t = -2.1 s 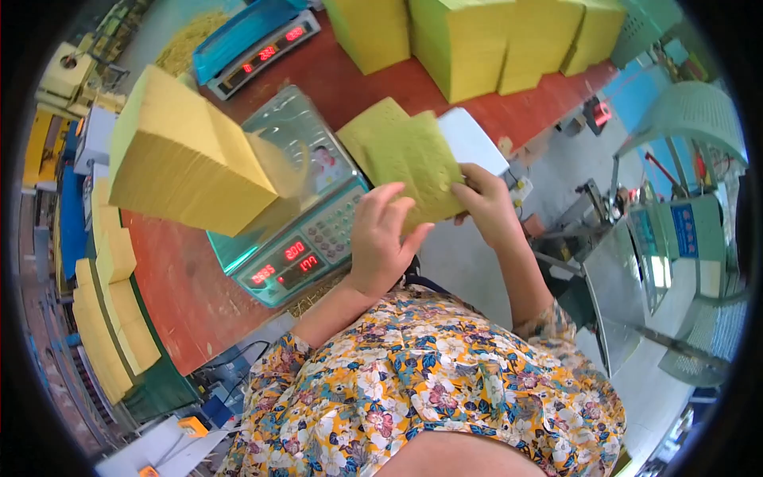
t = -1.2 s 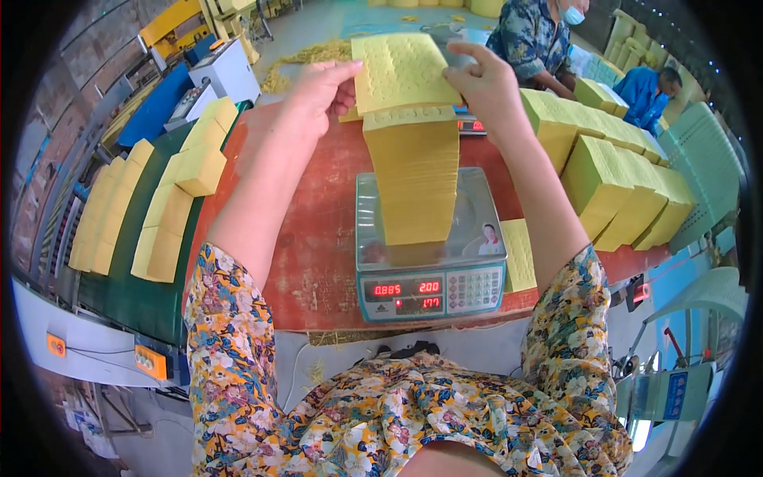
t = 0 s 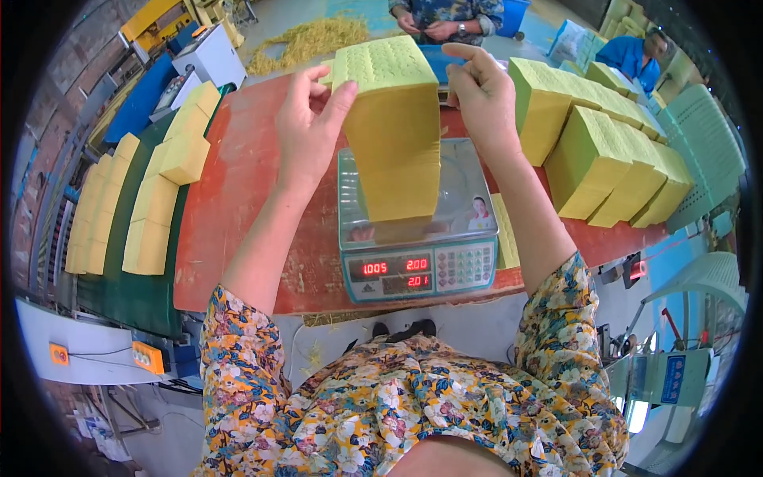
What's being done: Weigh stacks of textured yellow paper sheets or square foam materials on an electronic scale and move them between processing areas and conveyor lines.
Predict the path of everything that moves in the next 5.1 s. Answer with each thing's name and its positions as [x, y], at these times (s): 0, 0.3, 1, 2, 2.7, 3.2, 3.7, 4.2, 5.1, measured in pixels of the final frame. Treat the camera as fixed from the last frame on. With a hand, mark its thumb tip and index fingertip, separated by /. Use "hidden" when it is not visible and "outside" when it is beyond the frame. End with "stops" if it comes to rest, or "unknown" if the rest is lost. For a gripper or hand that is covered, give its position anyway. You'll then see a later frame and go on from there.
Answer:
tall stack of yellow paper: [391, 137] [391, 137] [391, 137] [368, 132] [392, 182] [427, 191] [499, 102] [465, 76] [492, 101]
left hand: [349, 82]/[338, 78] [352, 93]/[336, 83] [301, 226]/[291, 211] [314, 76]/[338, 85] [320, 122]/[344, 130] [325, 144]/[355, 149] [437, 52]/[445, 59] [426, 43]/[438, 56] [488, 72]/[480, 88]
right hand: [451, 70]/[446, 54] [435, 74]/[427, 62] [507, 202]/[496, 199] [408, 115]/[394, 123] [434, 272]/[418, 277] [482, 258]/[462, 250] [544, 141]/[527, 139] [499, 115]/[484, 113] [499, 162]/[499, 155]

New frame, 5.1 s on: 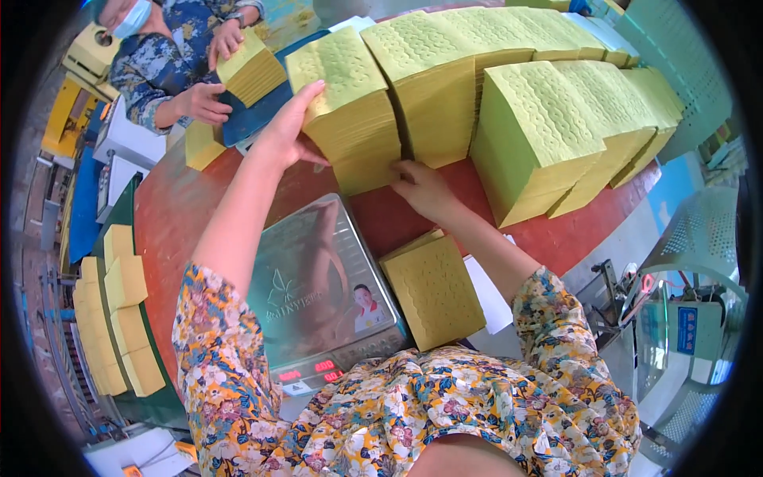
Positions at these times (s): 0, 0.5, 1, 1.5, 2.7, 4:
stack of yellow paper: [143, 372] [143, 372] [143, 372] [151, 364] [227, 404] [246, 407]
left hand: [321, 80]/[332, 97] [301, 104]/[305, 111] [173, 378]/[178, 363] [137, 373]/[141, 367] [210, 413]/[181, 396] [233, 421]/[219, 412]
right hand: [393, 185]/[397, 166] [400, 197]/[387, 181] [225, 391]/[219, 390] [159, 384]/[159, 384] [230, 397]/[230, 382] [273, 413]/[269, 402]

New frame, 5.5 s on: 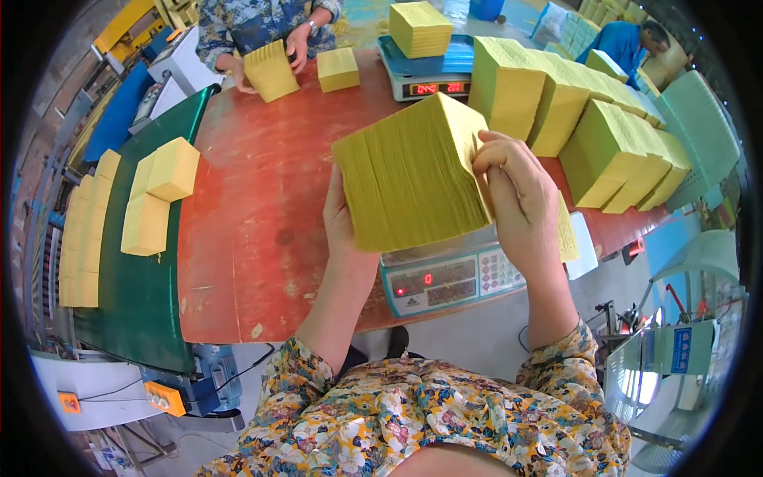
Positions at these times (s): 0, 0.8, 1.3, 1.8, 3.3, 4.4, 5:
stack of yellow paper: [414, 174] [462, 184] stops
stack of yellow paper: [145, 225] [145, 225] [145, 225] [157, 221] [288, 320] [479, 124] [481, 131]
left hand: [337, 168]/[366, 146] [433, 240]/[418, 211] [202, 215]/[178, 204] [152, 220]/[156, 220] [283, 354]/[287, 336] [420, 96]/[414, 105] [419, 111]/[411, 115]
right hand: [493, 174]/[484, 170] [497, 188]/[489, 186] [402, 239]/[384, 234] [241, 283]/[229, 279] [344, 336]/[348, 320] [499, 130]/[477, 131] [501, 146]/[480, 142]

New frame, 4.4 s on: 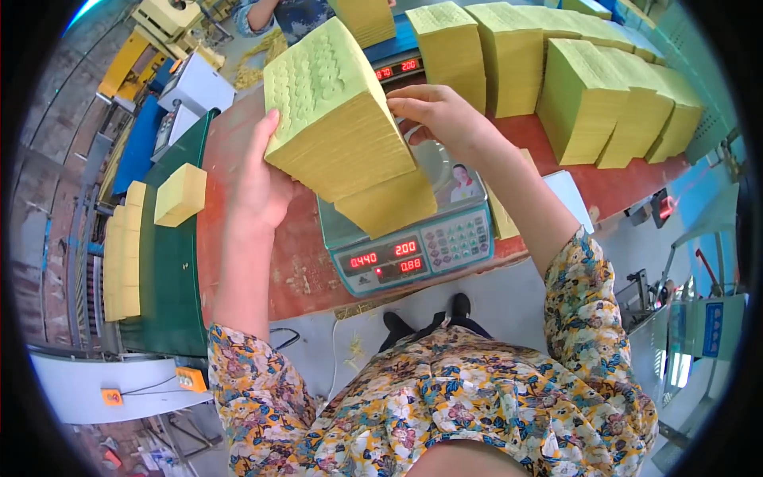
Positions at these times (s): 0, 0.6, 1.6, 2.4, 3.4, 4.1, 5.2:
stack of yellow paper: [387, 203] [387, 203] [369, 181] [372, 168] stops
stack of yellow paper: [334, 110] [339, 116] [336, 104] [306, 103] stops
thin bunch of yellow paper sheets: hidden hidden hidden hidden hidden [521, 183] [531, 224]
left hand: [273, 108]/[302, 107] [279, 119]/[305, 116] [324, 146]/[335, 136] [245, 278]/[272, 263] [384, 253]/[398, 249] [515, 224]/[513, 218] [523, 264]/[518, 230]
right hand: [390, 102]/[382, 108] [399, 117]/[392, 117] [421, 119]/[411, 110] [509, 229]/[482, 212] [494, 263]/[477, 262] [565, 263]/[553, 260] [554, 249]/[546, 233]

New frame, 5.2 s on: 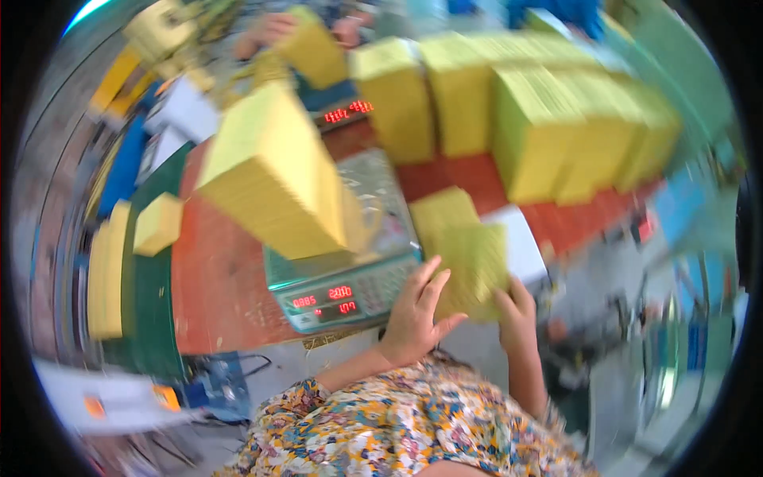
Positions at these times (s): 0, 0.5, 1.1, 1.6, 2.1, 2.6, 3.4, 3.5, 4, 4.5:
stack of yellow paper: [308, 215] [308, 215] [308, 215] [308, 215] [308, 215] [308, 215] [308, 215] [303, 213] [351, 252] [356, 257]
stack of yellow paper: [260, 155] [260, 155] [260, 155] [260, 155] [260, 155] [260, 155] [260, 155] [267, 151] [313, 170] [319, 169]
thin bunch of yellow paper sheets: [470, 271] [281, 163] [260, 117] [269, 117] [247, 136] hidden hidden hidden hidden hidden
left hand: [457, 311]/[449, 279] [229, 200]/[239, 208] [231, 123]/[229, 138] [238, 124]/[238, 142] [208, 250]/[218, 262] [241, 306]/[250, 316] [218, 198]/[239, 184] [238, 190]/[259, 178] [288, 221]/[314, 210] [252, 154]/[281, 141]
right hand: [496, 295]/[491, 277] [347, 191]/[344, 153] [281, 115]/[292, 79] [291, 112]/[299, 95] [361, 242]/[349, 233] [418, 282]/[409, 276] [371, 214]/[369, 196] [339, 183]/[337, 166] [383, 214]/[378, 194] [407, 265]/[399, 265]

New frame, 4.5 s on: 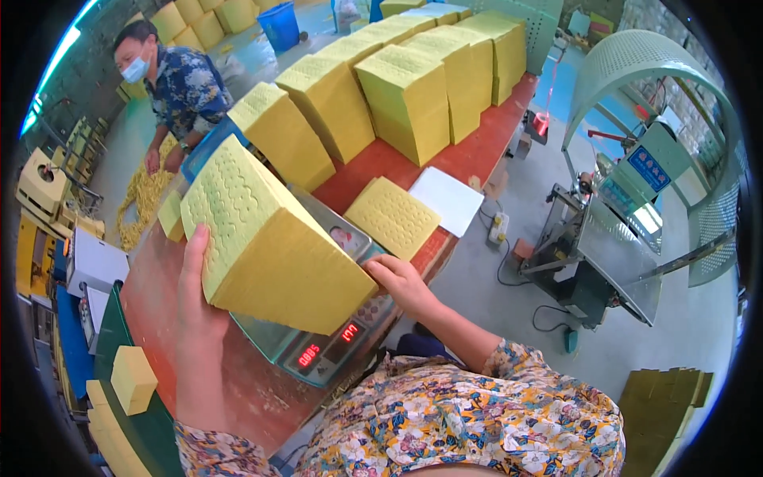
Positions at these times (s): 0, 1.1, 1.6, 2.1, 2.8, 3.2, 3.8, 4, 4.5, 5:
stack of yellow paper: [324, 286] [492, 129] [450, 93] [423, 111] [431, 109] [425, 108] [431, 110] [441, 99] [440, 102] [458, 110]
stack of yellow paper: [248, 227] [458, 123] [378, 94] [368, 106] [373, 89] [372, 81] [391, 85] [389, 91] [388, 94] [403, 96]
left hand: [185, 237]/[203, 219] [430, 233]/[370, 207] [276, 148]/[292, 136] [307, 120]/[316, 116] [310, 116]/[328, 121] [322, 100]/[337, 115] [337, 99]/[339, 116] [335, 100]/[342, 116] [336, 101]/[346, 117] [348, 112]/[356, 130]
right hand: [370, 266]/[362, 273] [476, 167]/[460, 174] [414, 130]/[395, 145] [427, 133]/[399, 147] [427, 144]/[402, 158] [417, 153]/[393, 163] [442, 161]/[427, 169] [468, 188]/[460, 192] [414, 230]/[403, 205] [440, 219]/[431, 212]

